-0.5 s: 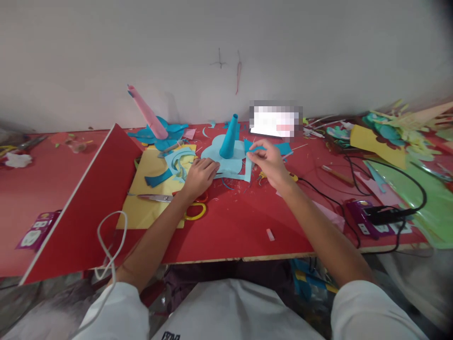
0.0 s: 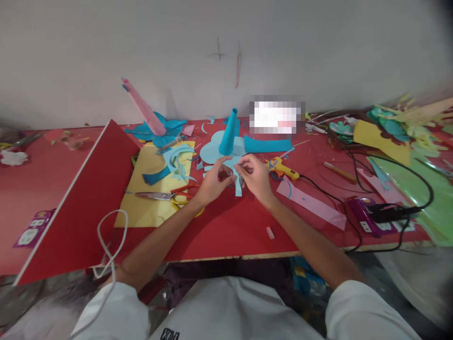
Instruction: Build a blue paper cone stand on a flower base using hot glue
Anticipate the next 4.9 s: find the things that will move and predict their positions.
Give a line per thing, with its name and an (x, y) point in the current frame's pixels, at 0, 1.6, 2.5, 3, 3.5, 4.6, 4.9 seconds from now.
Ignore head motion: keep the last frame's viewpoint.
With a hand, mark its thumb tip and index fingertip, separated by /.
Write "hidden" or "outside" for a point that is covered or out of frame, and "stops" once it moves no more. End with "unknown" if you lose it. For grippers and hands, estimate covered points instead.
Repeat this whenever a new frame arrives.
light blue paper strip: (238, 181) (213, 174) (213, 174) hidden hidden hidden hidden
light blue paper strip: (237, 173) (237, 173) (237, 173) (237, 174) (242, 168) (235, 172) (228, 167)
right hand: (234, 163)/(241, 167) (300, 155)/(299, 156) (240, 166)/(244, 169) (246, 176)/(248, 175) (254, 157)/(253, 155) (236, 172)/(235, 176) (264, 162)/(270, 164)

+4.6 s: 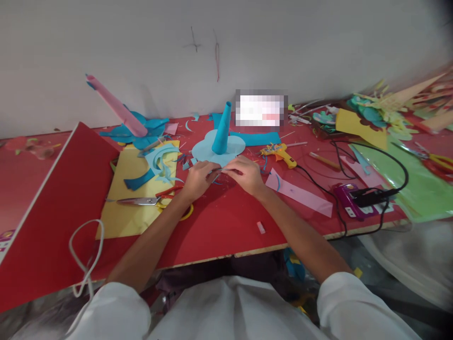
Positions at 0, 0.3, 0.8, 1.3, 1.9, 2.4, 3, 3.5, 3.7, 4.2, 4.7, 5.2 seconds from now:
yellow hot glue gun: (281, 153) (281, 153) (277, 151) (260, 132) (244, 146) (243, 147) (249, 145) stops
light blue paper strip: (221, 170) (214, 166) (211, 162) (196, 156) (208, 159) (208, 160) (210, 161) (227, 164) (227, 165) (226, 168) (226, 169) (230, 171)
left hand: (219, 170)/(221, 171) (216, 166)/(217, 166) (211, 163)/(213, 163) (201, 157)/(196, 154) (208, 161)/(207, 161) (209, 162)/(208, 161) (208, 163)/(210, 159) (224, 167)/(227, 164) (224, 166)/(226, 163) (223, 168)/(226, 164) (224, 166)/(223, 158) (230, 175)/(229, 168)
right hand: (221, 170)/(222, 175) (250, 158)/(256, 159) (276, 159)/(287, 153) (251, 143)/(265, 137) (245, 155)/(250, 151) (249, 157)/(249, 153) (248, 155)/(254, 151) stops

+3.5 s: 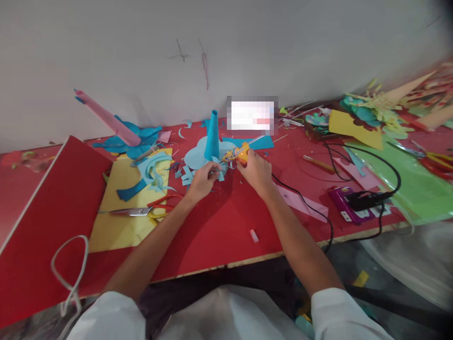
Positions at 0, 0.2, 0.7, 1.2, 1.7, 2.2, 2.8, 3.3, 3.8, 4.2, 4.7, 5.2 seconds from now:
left hand: (217, 174)/(219, 172) (217, 174)/(219, 171) (216, 175)/(219, 171) (216, 174)/(216, 165) (222, 183)/(221, 175) (222, 182)/(221, 173) (223, 184)/(222, 176) stops

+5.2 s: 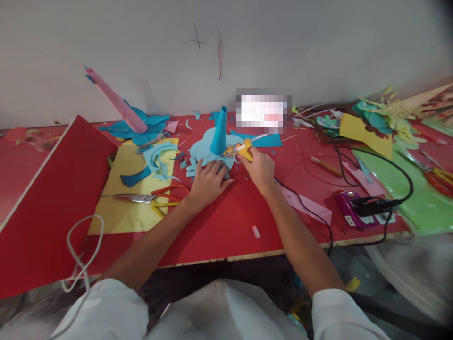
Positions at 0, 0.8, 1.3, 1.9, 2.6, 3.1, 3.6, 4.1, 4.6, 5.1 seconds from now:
yellow hot glue gun: (243, 148) (242, 149) (244, 148) (266, 137) (278, 136) (289, 133) (280, 136) (265, 142) (251, 150) (245, 152)
light blue paper strip: hidden hidden hidden (226, 174) (252, 161) (255, 146) (252, 151) hidden hidden hidden
light blue paper strip: hidden hidden hidden hidden hidden hidden hidden (194, 161) (194, 165) (194, 152)
left hand: (230, 179)/(228, 170) (230, 179)/(229, 170) (230, 179)/(229, 170) (225, 132)/(225, 119) (234, 135)/(228, 124) (234, 130)/(224, 121) (213, 148)/(207, 151) (195, 162)/(189, 155) (186, 157)/(187, 155) (183, 153)/(183, 152)
right hand: (240, 155)/(247, 154) (240, 155)/(246, 153) (242, 154)/(249, 152) (260, 141)/(263, 144) (265, 139)/(273, 136) (278, 138)/(282, 132) (262, 142)/(270, 141) (251, 150)/(260, 147) (249, 159)/(255, 148) (249, 161)/(250, 150)

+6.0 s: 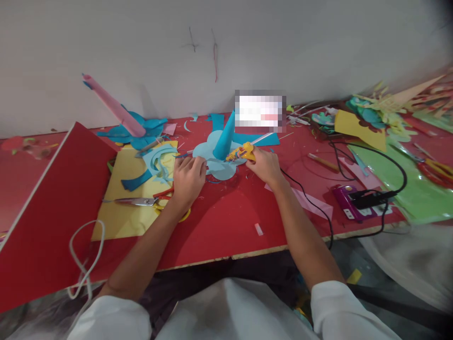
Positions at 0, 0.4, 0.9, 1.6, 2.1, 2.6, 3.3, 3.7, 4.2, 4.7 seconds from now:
left hand: (203, 163)/(205, 167) (209, 167)/(210, 172) (214, 176)/(218, 180) (218, 181)/(219, 185) (220, 182)/(221, 184) (221, 183)/(226, 180) (225, 184)/(226, 181) stops
right hand: (250, 161)/(249, 149) (251, 160)/(249, 150) (250, 161)/(249, 150) (246, 159)/(250, 150) (243, 160)/(247, 149) (244, 160)/(248, 150) (238, 162)/(244, 149) (246, 160)/(249, 149) (246, 160)/(248, 150) (250, 161)/(250, 152)

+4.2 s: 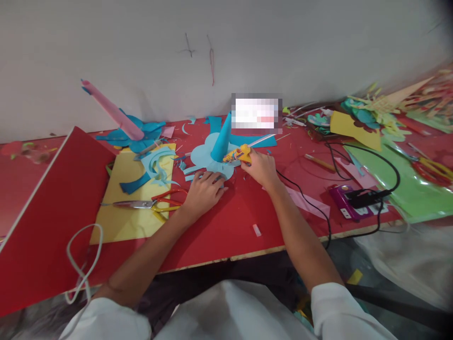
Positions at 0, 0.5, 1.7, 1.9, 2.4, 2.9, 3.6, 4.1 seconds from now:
yellow hot glue gun: (241, 153) (242, 154) (242, 153) (248, 148) (280, 136) (276, 137) (248, 148) (247, 148)
light blue paper strip: hidden hidden hidden (220, 182) (227, 182) (250, 158) hidden hidden
left hand: (225, 187)/(225, 183) (225, 187)/(225, 182) (222, 182)/(224, 177) (209, 150)/(210, 142) (227, 131)/(230, 119) (230, 128)/(224, 121) (190, 181)/(186, 180) (192, 174)/(193, 173)
right hand: (243, 162)/(246, 152) (248, 163)/(247, 154) (246, 163)/(247, 155) (247, 158)/(252, 155) (267, 142)/(271, 145) (263, 143)/(268, 146) (236, 156)/(245, 158) (237, 158)/(246, 157)

